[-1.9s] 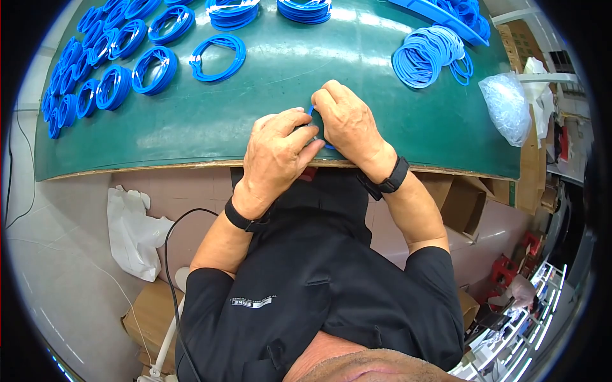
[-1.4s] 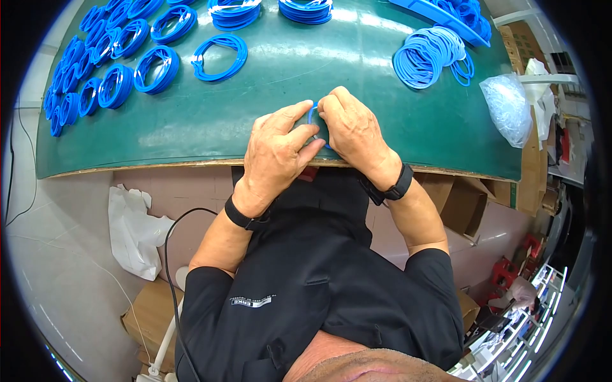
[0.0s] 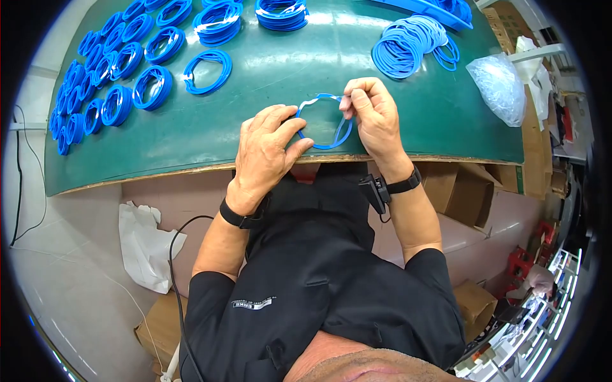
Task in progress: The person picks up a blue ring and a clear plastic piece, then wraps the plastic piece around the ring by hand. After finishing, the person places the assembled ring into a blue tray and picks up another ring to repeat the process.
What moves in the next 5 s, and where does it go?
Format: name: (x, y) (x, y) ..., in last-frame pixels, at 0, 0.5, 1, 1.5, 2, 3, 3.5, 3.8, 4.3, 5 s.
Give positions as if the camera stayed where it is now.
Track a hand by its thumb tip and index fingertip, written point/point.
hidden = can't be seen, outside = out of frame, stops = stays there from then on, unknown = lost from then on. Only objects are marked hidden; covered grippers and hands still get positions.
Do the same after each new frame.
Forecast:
blue ring gasket: (324, 121) (312, 122) (223, 94) (206, 71) (210, 69) hidden hidden hidden hidden hidden
clear plastic film strip: (332, 98) (354, 106) (381, 107) (372, 104) (388, 102) hidden hidden hidden hidden hidden
left hand: (307, 145)/(301, 125) (305, 155)/(299, 144) (239, 122)/(229, 121) (212, 87)/(203, 87) (218, 99)/(215, 80) (269, 131)/(267, 121) stops
right hand: (350, 92)/(347, 94) (399, 84)/(394, 87) (406, 85)/(402, 86) (391, 92)/(387, 94) (407, 94)/(404, 96) (491, 84)/(496, 85) (501, 81)/(509, 82) (506, 84)/(513, 82) (403, 54)/(410, 47) (390, 60)/(393, 56)

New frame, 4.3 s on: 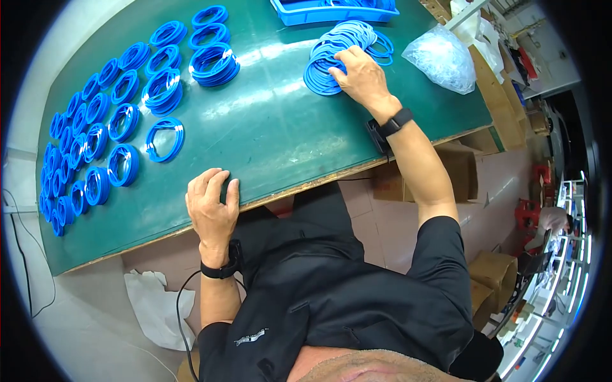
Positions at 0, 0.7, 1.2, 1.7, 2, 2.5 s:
blue ring gasket: hidden (312, 94) (283, 132) (266, 163) (263, 165) (259, 169)
left hand: (233, 183)/(225, 174) (233, 182)/(225, 174) (240, 185)/(231, 172) (256, 187)/(250, 173) (258, 188)/(251, 178) (257, 188)/(249, 172)
right hand: (333, 69)/(337, 59) (320, 79)/(322, 75) (295, 141)/(293, 126) (283, 169)/(278, 154) (272, 167)/(263, 152) (258, 166)/(247, 153)

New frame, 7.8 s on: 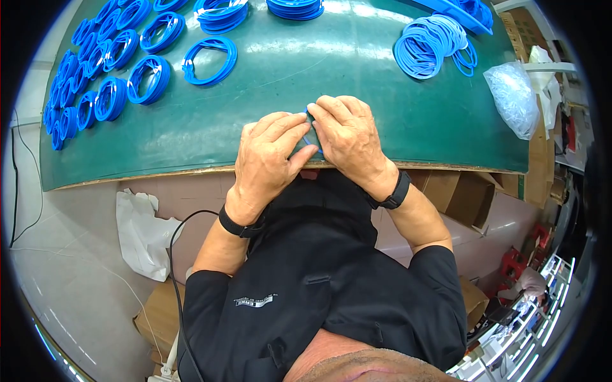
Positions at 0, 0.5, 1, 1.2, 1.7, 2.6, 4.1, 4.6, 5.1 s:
blue ring gasket: (319, 129) (319, 129) (321, 129) (322, 128) (319, 128) (318, 130) (342, 130) stops
clear plastic film strip: hidden hidden hidden hidden hidden hidden (376, 138) (387, 153) (462, 144)
right hand: (319, 123)/(311, 107) (320, 124)/(312, 108) (321, 122)/(313, 109) (320, 114)/(314, 104) (317, 110)/(312, 105) (322, 110)/(315, 106) (386, 153)/(387, 157) (412, 167)/(409, 171) (487, 142)/(482, 143)

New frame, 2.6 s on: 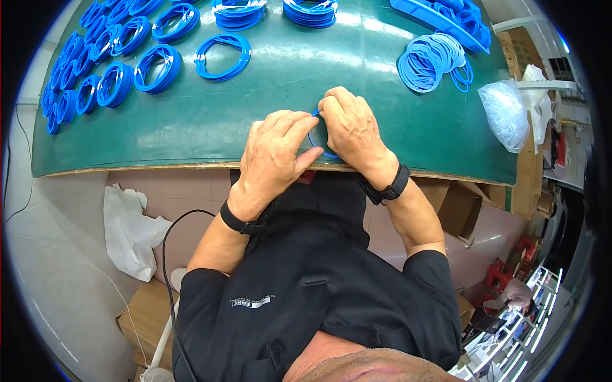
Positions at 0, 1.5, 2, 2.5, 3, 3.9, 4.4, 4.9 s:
blue ring gasket: (327, 133) (348, 135) (350, 135) (348, 135) (347, 133) (348, 133) (305, 134) (217, 55)
clear plastic film strip: hidden (379, 144) (388, 159) (456, 154) hidden hidden hidden hidden
left hand: (314, 151)/(314, 124) (322, 159)/(320, 121) (323, 153)/(320, 120) (317, 153)/(317, 119) (315, 154)/(313, 119) (321, 162)/(326, 139) (292, 162)/(292, 156) (215, 82)/(213, 74)
right hand: (329, 115)/(323, 110) (387, 159)/(388, 163) (410, 173)/(407, 177) (479, 153)/(474, 154) (520, 121)/(520, 123) (482, 123)/(490, 116) (409, 130)/(414, 114) (408, 130)/(413, 115)

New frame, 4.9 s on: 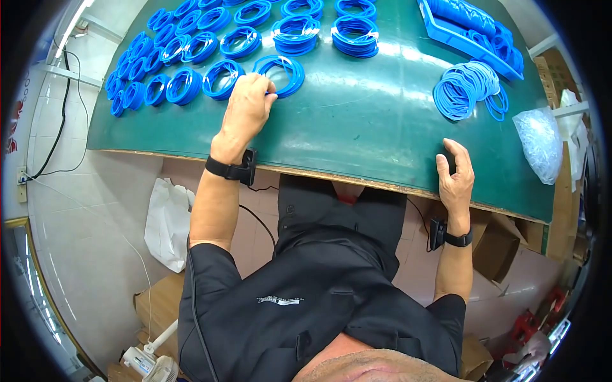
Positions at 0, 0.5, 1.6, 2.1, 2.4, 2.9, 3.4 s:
blue ring gasket: (275, 75) (290, 75) hidden hidden hidden hidden hidden
blue ring gasket: hidden hidden (451, 112) (402, 133) (375, 146) (370, 151) (366, 150)
left hand: (273, 98)/(271, 91) (310, 137)/(310, 114) unknown
right hand: (439, 155)/(445, 141) (442, 150)/(448, 136) (450, 135)/(450, 129) (413, 163)/(412, 155) (388, 171)/(388, 158) (371, 151)/(368, 132) (369, 146)/(363, 129)

